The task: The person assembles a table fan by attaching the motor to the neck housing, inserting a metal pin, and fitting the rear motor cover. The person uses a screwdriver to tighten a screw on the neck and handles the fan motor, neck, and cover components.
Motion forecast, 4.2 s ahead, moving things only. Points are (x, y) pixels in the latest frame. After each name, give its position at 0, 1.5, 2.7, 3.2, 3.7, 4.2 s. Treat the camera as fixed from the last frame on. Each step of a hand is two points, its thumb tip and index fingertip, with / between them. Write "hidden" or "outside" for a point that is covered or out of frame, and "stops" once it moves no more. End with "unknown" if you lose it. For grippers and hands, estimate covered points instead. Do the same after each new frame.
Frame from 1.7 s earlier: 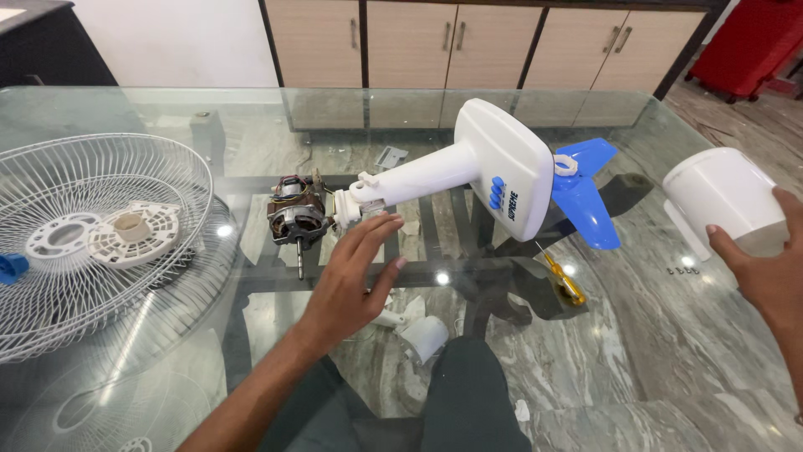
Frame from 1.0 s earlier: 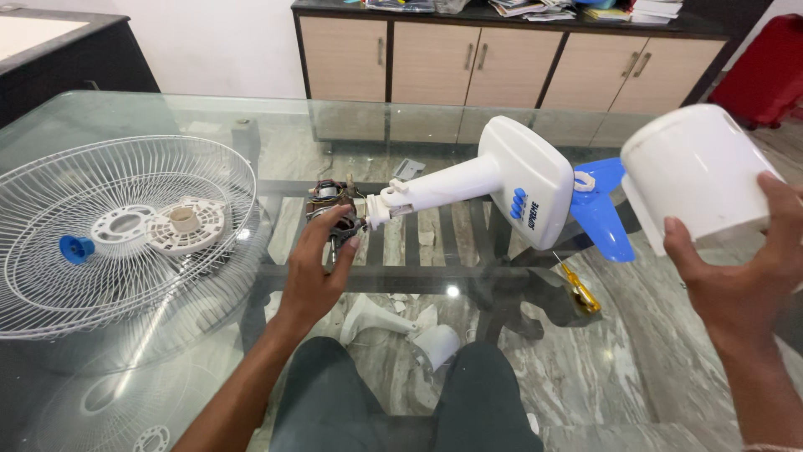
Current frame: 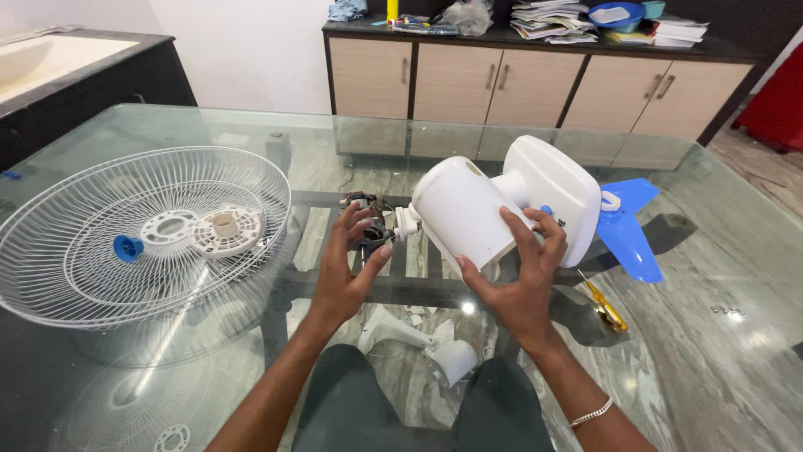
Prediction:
white plastic motor cover: (467, 213) (466, 278) (447, 251) (429, 251) (350, 187) (305, 182)
left hand: (386, 248)/(357, 202) (399, 269)/(383, 222) (414, 268)/(408, 247) (415, 268)/(388, 246) (314, 204)/(335, 194) (265, 199)/(293, 189)
right hand: (463, 262)/(502, 211) (516, 279)/(505, 229) (469, 281)/(469, 254) (483, 293)/(456, 268) (483, 272)/(482, 251) (398, 256)/(380, 272)

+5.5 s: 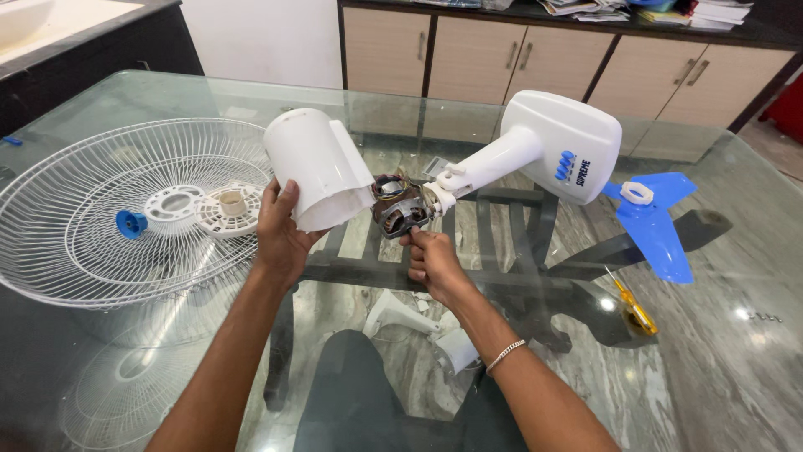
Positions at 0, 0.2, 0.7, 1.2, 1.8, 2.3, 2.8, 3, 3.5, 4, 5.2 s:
white plastic motor cover: (317, 167) (324, 173) (323, 177) (323, 171) (337, 173) (360, 168) (375, 161) (383, 159) (396, 176) (403, 192) (411, 205)
white fan stand with attached motor: (497, 161) (496, 159) (501, 161) (507, 163) (510, 166) (506, 165) (505, 163) (508, 164) (509, 165) (513, 166) (520, 165)
left hand: (290, 183)/(295, 171) (297, 189)/(301, 176) (305, 186)/(283, 181) (304, 179)/(287, 173) (317, 175)/(292, 174) (345, 174)/(320, 173) (361, 171)/(339, 170) (368, 171)/(343, 169) (380, 185)/(358, 176) (385, 197)/(366, 193) (407, 211)/(394, 222)
right hand: (416, 226)/(405, 243) (417, 223)/(408, 239) (422, 230)/(413, 245) (429, 232)/(419, 247) (436, 235)/(426, 252) (434, 235)/(425, 253) (432, 237)/(424, 255) (431, 237)/(424, 256) (431, 237)/(423, 256) (431, 235)/(420, 254) (428, 232)/(412, 250)

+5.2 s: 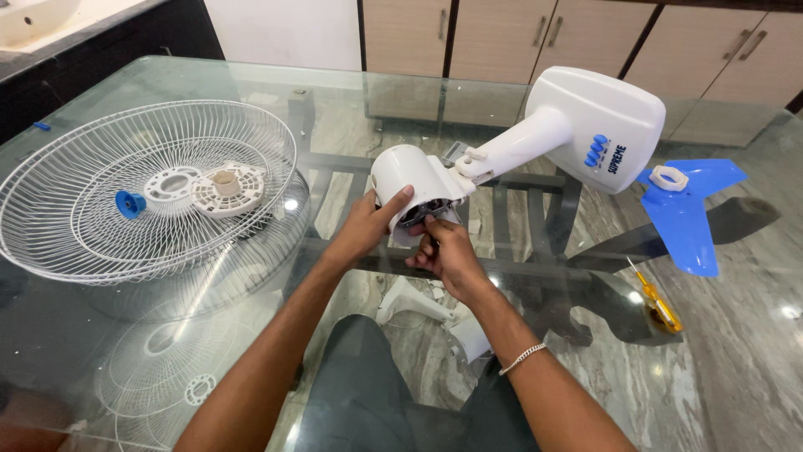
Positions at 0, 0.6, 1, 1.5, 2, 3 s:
left hand: (407, 192)/(396, 204) (405, 211)/(377, 153) (412, 217)/(379, 155) (409, 213)/(374, 154) (411, 216)/(379, 154) (409, 210)/(370, 156)
right hand: (430, 214)/(414, 233) (431, 224)/(435, 244) (429, 228)/(433, 243) (430, 226)/(429, 239) (434, 223)/(434, 243) (428, 222)/(428, 249)

